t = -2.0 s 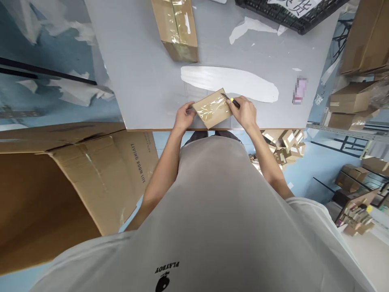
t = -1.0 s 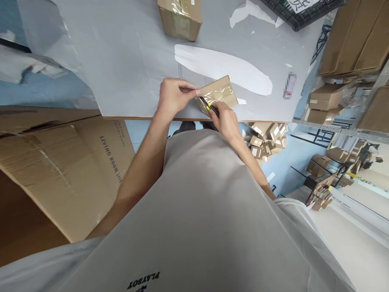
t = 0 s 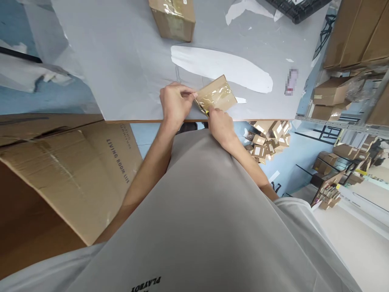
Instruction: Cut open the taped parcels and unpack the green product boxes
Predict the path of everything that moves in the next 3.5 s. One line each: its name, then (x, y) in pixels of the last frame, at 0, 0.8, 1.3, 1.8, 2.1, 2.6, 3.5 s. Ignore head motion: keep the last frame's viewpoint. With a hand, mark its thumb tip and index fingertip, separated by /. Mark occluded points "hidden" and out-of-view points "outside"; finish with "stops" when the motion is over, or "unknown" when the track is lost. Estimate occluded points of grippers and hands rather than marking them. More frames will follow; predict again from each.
small taped cardboard parcel: (216, 97) (217, 94) (220, 90) stops
black and yellow utility knife: (205, 111) (242, 99) (236, 100) (236, 97) stops
left hand: (197, 93)/(196, 94) (205, 81)/(202, 77) (233, 96)/(232, 93) (231, 94)/(230, 93) (230, 96)/(231, 93) (230, 94)/(233, 92) (232, 95)/(235, 90)
right hand: (212, 117)/(207, 114) (241, 101)/(239, 101) (235, 100)/(233, 102) (234, 98)/(233, 99) (234, 97)/(234, 97) (234, 95)/(234, 93) (237, 100)/(237, 99)

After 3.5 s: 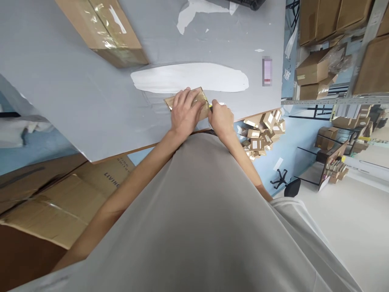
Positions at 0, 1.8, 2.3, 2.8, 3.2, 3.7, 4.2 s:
small taped cardboard parcel: (191, 105) (193, 109) (193, 110) (180, 112) (176, 117) (184, 114) (182, 111)
black and yellow utility knife: (210, 106) (209, 110) (212, 115) (210, 105) (205, 106) (205, 107) (179, 116)
left hand: (204, 107)/(207, 99) (203, 110)/(205, 103) (201, 110)/(202, 104) (177, 117)/(172, 107) (167, 129)/(149, 112) (176, 125)/(160, 108) (177, 124)/(167, 108)
right hand: (210, 110)/(211, 108) (213, 112)/(209, 110) (217, 120)/(213, 118) (204, 103)/(205, 110) (196, 101)/(204, 112) (197, 108)/(198, 105) (177, 119)/(179, 117)

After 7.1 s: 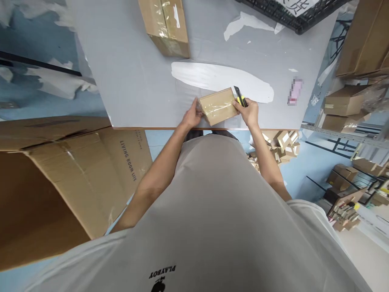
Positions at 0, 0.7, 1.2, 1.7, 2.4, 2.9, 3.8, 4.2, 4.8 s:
black and yellow utility knife: (241, 98) (226, 119) (210, 120) (208, 119) (234, 115) (240, 118) (235, 111) (235, 112) (235, 121)
left hand: (205, 112)/(200, 99) (204, 105)/(202, 102) (205, 105)/(201, 103) (206, 104)/(201, 104) (202, 101)/(199, 103) (225, 110)/(224, 103) (230, 116)/(231, 106) stops
right hand: (229, 98)/(233, 102) (221, 118)/(224, 117) (206, 121)/(208, 120) (202, 120)/(206, 117) (226, 117)/(229, 116) (234, 116)/(235, 114) (229, 112)/(229, 110) (232, 115)/(230, 112) (236, 125)/(231, 123)

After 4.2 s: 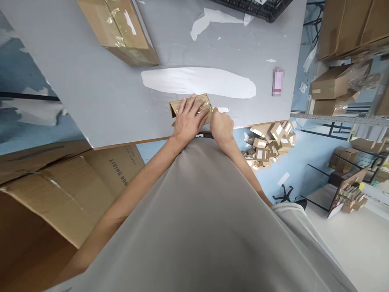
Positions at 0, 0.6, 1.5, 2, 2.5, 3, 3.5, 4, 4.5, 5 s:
small taped cardboard parcel: (193, 109) (194, 109) (184, 114) (172, 114) (189, 106) (180, 107) (180, 107) (181, 111) (176, 115) (180, 113)
black and yellow utility knife: (213, 112) (216, 122) (234, 98) (237, 108) stops
white foam packing sheet: hidden hidden hidden hidden hidden (169, 111) (169, 111) (169, 111) (169, 111) (177, 113)
left hand: (209, 116)/(210, 107) (208, 116)/(208, 107) (176, 114)/(162, 113) (145, 118)/(138, 118) (165, 102)/(162, 106) (164, 112)/(164, 111) (174, 131)/(171, 109) (170, 133)/(171, 120) (172, 128)/(156, 108) (174, 112)/(180, 111)
right hand: (212, 116)/(210, 113) (218, 125)/(214, 124) (231, 100)/(232, 93) (196, 106)/(196, 107) (212, 107)/(211, 107) (199, 110)/(202, 97) (197, 106)/(199, 86) (204, 113)/(203, 104) (191, 114)/(193, 101) (192, 115)/(192, 104)

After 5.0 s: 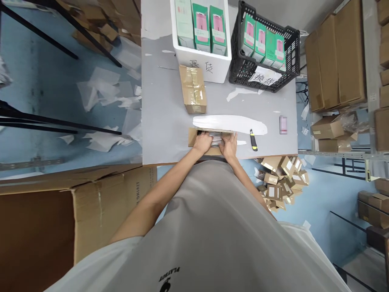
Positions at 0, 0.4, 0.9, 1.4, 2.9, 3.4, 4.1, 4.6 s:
small taped cardboard parcel: (212, 143) (213, 142) (213, 145) (214, 143) (213, 142) (213, 141) (219, 139) (219, 139)
white foam packing sheet: (216, 140) (216, 140) (216, 141) (212, 142) (180, 146) stops
left hand: (209, 142)/(212, 141) (206, 138)/(210, 137) (209, 141)/(212, 141) (204, 141)/(208, 138) (201, 144)/(207, 138) (200, 145)/(208, 135) (201, 144)/(209, 131) (194, 119)/(193, 118)
right hand: (220, 144)/(222, 137) (222, 143)/(223, 134) (228, 145)/(227, 133) (233, 146)/(233, 138) (223, 144)/(222, 138) (224, 144)/(222, 138) (229, 145)/(226, 140) (220, 144)/(226, 140)

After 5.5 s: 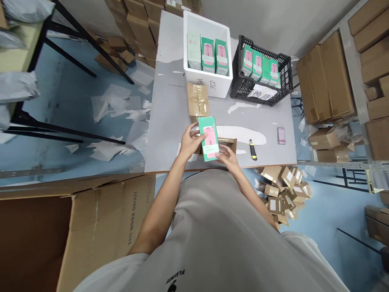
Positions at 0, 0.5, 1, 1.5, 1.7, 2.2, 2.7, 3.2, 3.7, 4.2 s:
green product box: (209, 139) (210, 138) (209, 137) (211, 143) (206, 144) (210, 143) (213, 144) (210, 141) (218, 132) (219, 133)
left hand: (208, 135)/(199, 123) (205, 149)/(209, 146) (210, 153)/(198, 141) (209, 162)/(202, 155) (209, 163)/(197, 153) (211, 161)/(206, 159) (209, 161)/(201, 157) (212, 158)/(200, 154) (213, 147)/(211, 143) (218, 150)/(210, 140)
right hand: (215, 154)/(219, 146) (219, 152)/(217, 150) (206, 151)/(217, 140) (211, 152)/(216, 144) (207, 151)/(216, 137) (212, 145)/(216, 132) (210, 148)/(220, 132) (210, 149)/(221, 131) (222, 138)/(225, 127) (215, 139)/(226, 126)

